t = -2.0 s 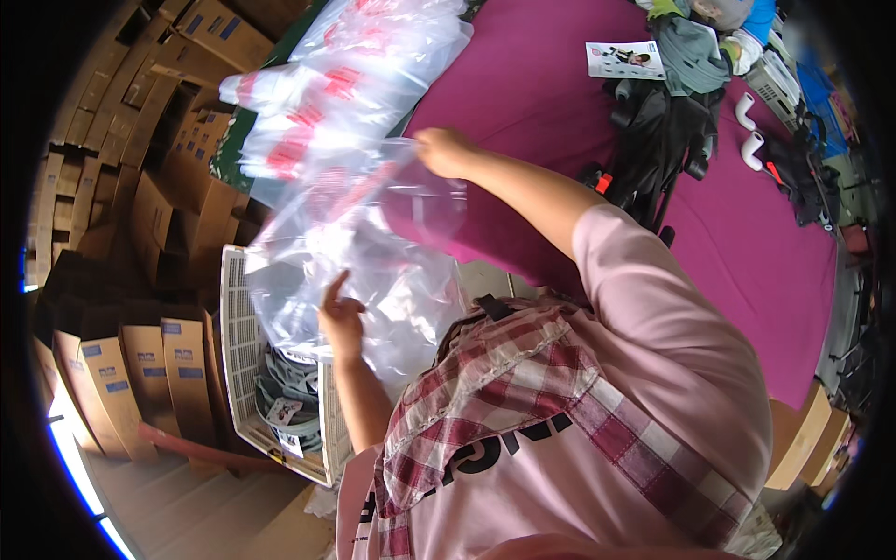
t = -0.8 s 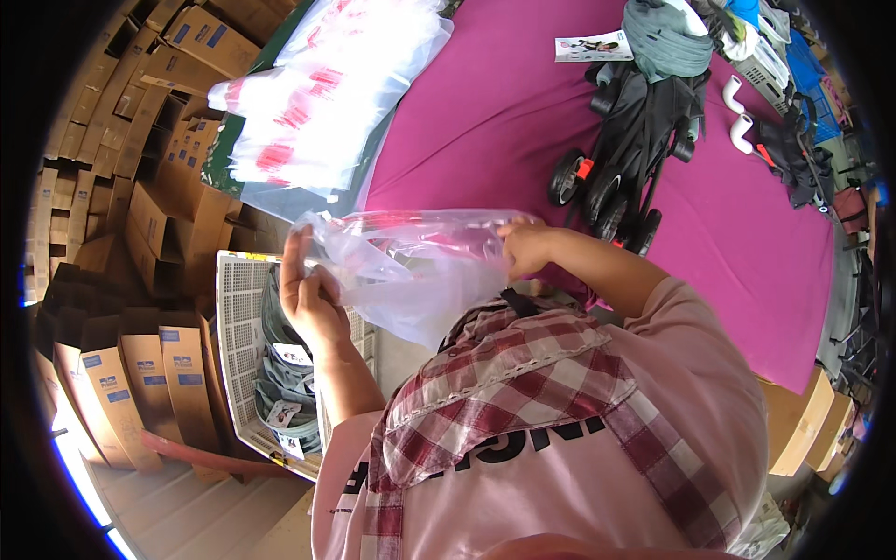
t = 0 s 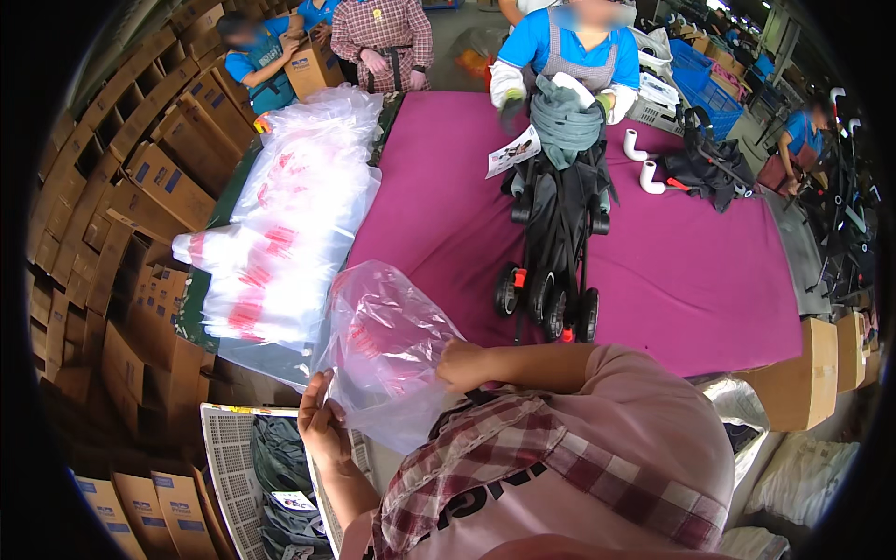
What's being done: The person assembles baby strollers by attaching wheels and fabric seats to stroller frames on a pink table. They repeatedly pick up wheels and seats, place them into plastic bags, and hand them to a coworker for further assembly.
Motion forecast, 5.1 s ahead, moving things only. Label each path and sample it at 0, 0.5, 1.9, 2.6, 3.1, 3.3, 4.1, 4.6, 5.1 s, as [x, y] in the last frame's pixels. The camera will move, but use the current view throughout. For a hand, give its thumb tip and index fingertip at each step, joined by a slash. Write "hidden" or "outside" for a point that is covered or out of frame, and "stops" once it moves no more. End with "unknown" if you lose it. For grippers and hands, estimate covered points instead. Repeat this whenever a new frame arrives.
clear plastic bag with red print: [388, 350] [392, 354] [607, 221] [592, 207] [521, 282] [521, 282] [521, 282] [517, 207] [493, 206]
folded black stroller with green canopy: [560, 210] [560, 210] [560, 210] [560, 210] [560, 210] [560, 210] [560, 210] [501, 200] [491, 199]
black stroller frame with white handles: hidden hidden hidden hidden hidden hidden hidden [789, 232] [718, 226]
left hand: [331, 406]/[321, 374] [324, 385]/[319, 372] [498, 157]/[497, 155] [480, 225]/[469, 205] [394, 330]/[389, 308] [363, 357]/[359, 338] [579, 243]/[588, 230] [532, 300]/[523, 285] [499, 326]/[488, 313]
right hand: [449, 392]/[452, 383] [450, 365]/[449, 358] [597, 228]/[593, 226] [582, 336]/[575, 348] [565, 242]/[562, 247] [629, 216]/[621, 226] [603, 346]/[606, 348] [671, 282]/[670, 281] [645, 241]/[645, 247]

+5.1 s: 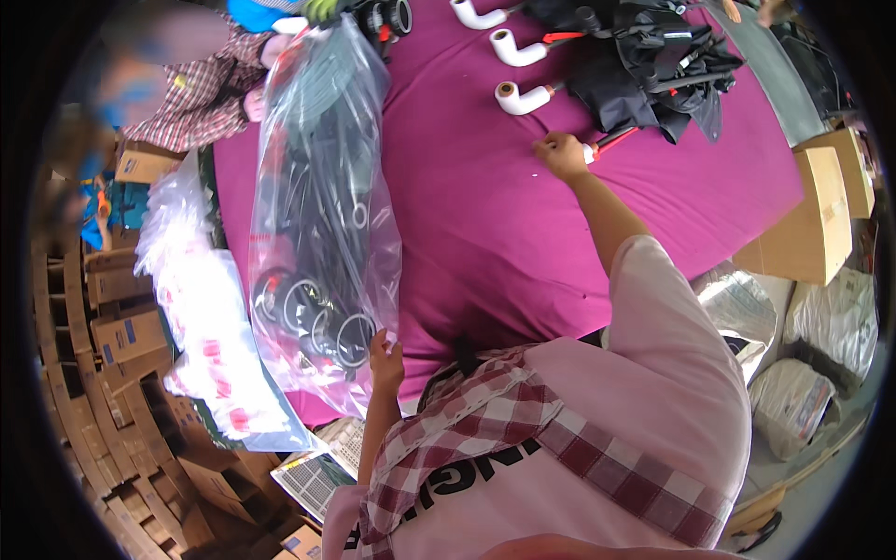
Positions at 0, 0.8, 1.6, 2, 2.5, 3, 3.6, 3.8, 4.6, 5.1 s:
black stroller frame with white handles: [647, 81] [515, 349] [542, 249] [569, 260] [544, 259] [571, 223] [588, 189] [593, 193] [560, 177] [416, 152]
left hand: [397, 343]/[384, 330] [370, 320]/[366, 284] [470, 227]/[451, 187] [525, 287]/[519, 242] [496, 280]/[485, 239] [437, 324]/[445, 325] [403, 301]/[415, 305] [393, 286]/[402, 288] [312, 195]/[336, 183] [376, 336]/[382, 325]
right hand: [537, 145]/[543, 149] [435, 414]/[447, 402] [422, 319]/[437, 310] [468, 363]/[482, 353] [465, 344]/[474, 338] [636, 232]/[642, 228] [691, 174]/[694, 167] [706, 198]/[713, 192] [674, 232]/[673, 237] [446, 239]/[464, 222]

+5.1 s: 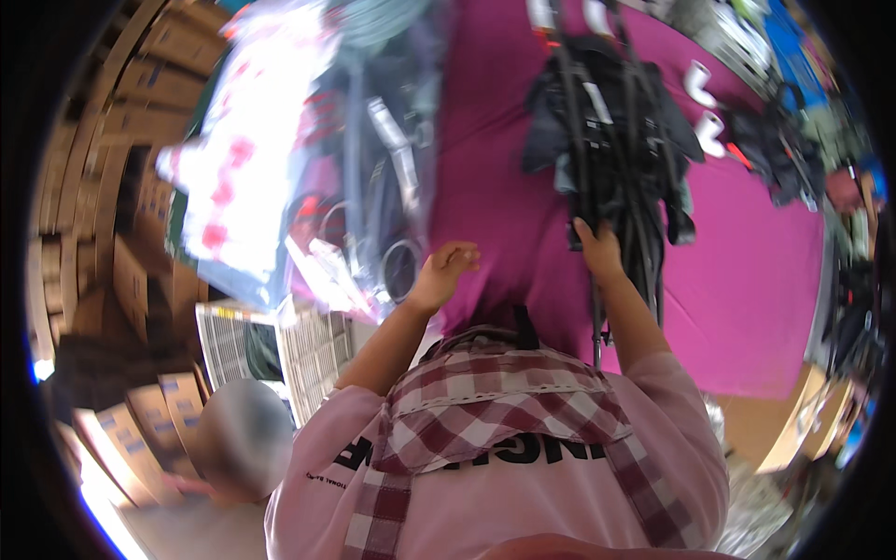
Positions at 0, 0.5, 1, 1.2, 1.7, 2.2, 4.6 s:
black stroller frame with white handles: [616, 140] [589, 132] stops
gray-green fabric canopy with tag: hidden [273, 355] [273, 355] [273, 355] [273, 355] [287, 359] [390, 203]
left hand: [469, 252]/[476, 247] [358, 297]/[364, 280] [302, 380]/[295, 361] [294, 368]/[287, 356] [304, 379]/[311, 385] [311, 381]/[318, 386] [327, 293]/[331, 290]
right hand: [583, 220]/[596, 218] [414, 259]/[409, 250] [281, 321]/[272, 317] [253, 322]/[245, 318] [248, 290]/[234, 284] [250, 283]/[244, 281] [441, 246]/[458, 233]

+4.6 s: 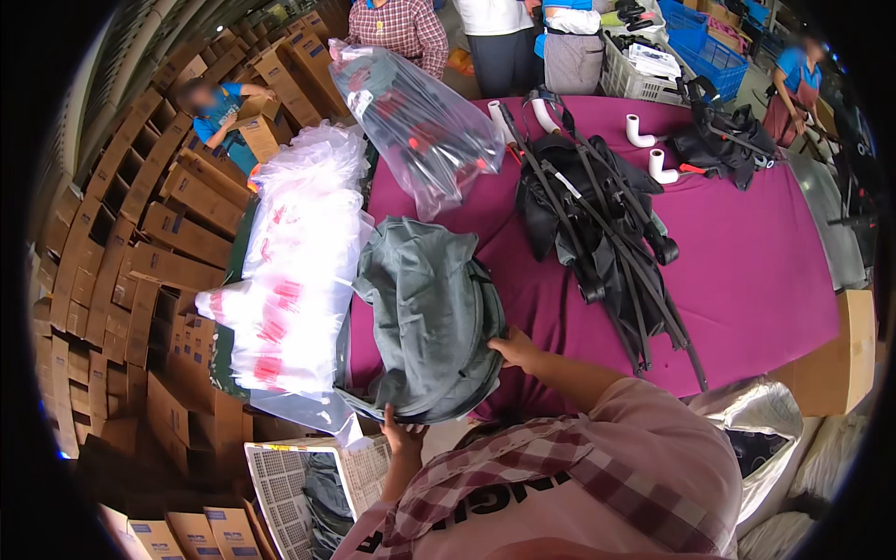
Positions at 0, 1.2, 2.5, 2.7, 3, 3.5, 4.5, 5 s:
gray-green fabric canopy with tag: [431, 319] [607, 223] [593, 128] [554, 137] stops
left hand: [388, 407]/[389, 408] [526, 233]/[486, 216] [561, 115]/[544, 108] [552, 135]/[542, 130] [538, 293]/[533, 285] [616, 356]/[624, 347] [623, 418]/[635, 387] [611, 420]/[616, 396]
right hand: [486, 341]/[496, 330] [684, 220]/[700, 193] [632, 116]/[635, 107] [664, 166]/[663, 162] [710, 329]/[696, 342] [590, 404]/[586, 407] [702, 463]/[713, 457] [701, 416]/[700, 421]

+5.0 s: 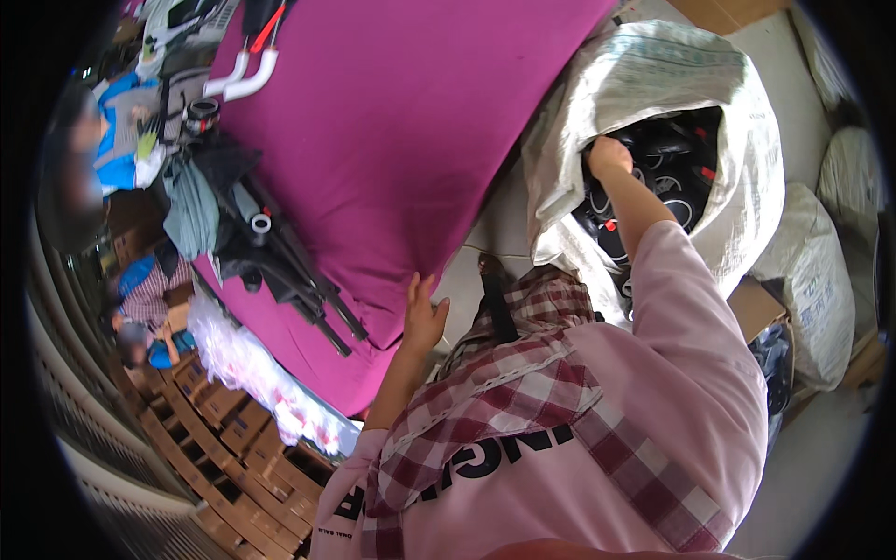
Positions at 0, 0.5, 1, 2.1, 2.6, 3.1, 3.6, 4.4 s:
black stroller wheel assembly: [616, 189] [618, 202] [346, 286] [319, 321] stops
clear plastic bag with red print: hidden hidden hidden hidden [291, 383] [281, 373] [287, 400] [319, 413]
bunch of clear plastic bags: hidden hidden hidden hidden [252, 358] [252, 358] [248, 368] [277, 351]
left hand: [446, 303]/[430, 277] [413, 325]/[400, 305] [345, 373]/[323, 370] [337, 331]/[323, 326] [304, 364]/[294, 368] [293, 371]/[296, 370] [268, 426]/[275, 420] [323, 398]/[332, 396]
right hand: [590, 151]/[600, 152] [611, 221]/[628, 225] [339, 298]/[342, 301] [286, 339]/[283, 336] [306, 369]/[305, 362] [318, 371]/[317, 364] [335, 385]/[333, 380] [328, 382]/[327, 378]

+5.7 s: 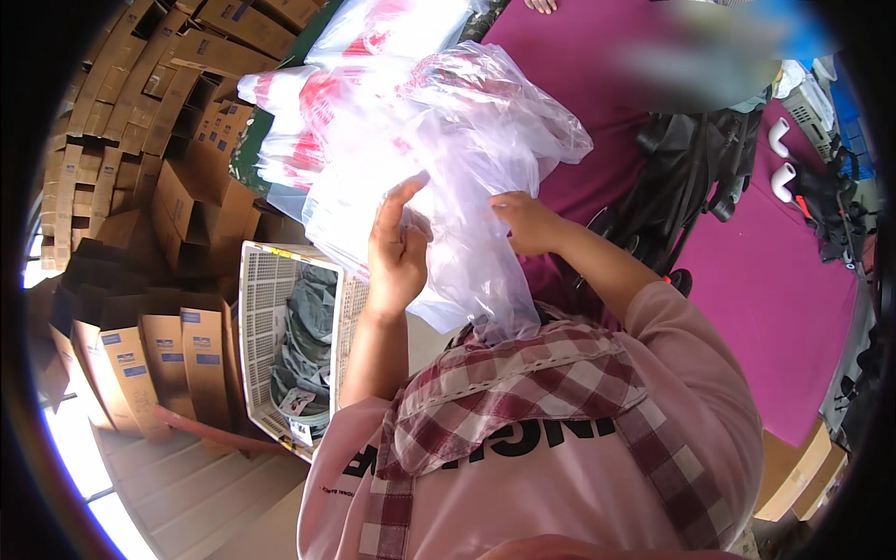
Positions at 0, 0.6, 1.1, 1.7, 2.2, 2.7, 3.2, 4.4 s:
clear plastic bag with red print: [434, 238] [291, 276] [285, 254] [310, 232] [333, 282] [357, 275] [145, 353] [443, 260]
bunch of clear plastic bags: [490, 112] [438, 159] [395, 137] [387, 85] stops
left hand: [408, 234]/[418, 186] [268, 315]/[249, 284] [277, 294]/[263, 250] [292, 271]/[284, 233] [289, 321]/[284, 316] [334, 339]/[334, 318] [213, 393]/[201, 385] [348, 277]/[353, 255]
right hand: [499, 236]/[493, 206] [500, 170]/[537, 124] [449, 80]/[454, 77] [407, 122]/[398, 116] [391, 168]/[380, 150] [377, 185]/[390, 180] [211, 275]/[197, 276] [445, 354]/[447, 324]

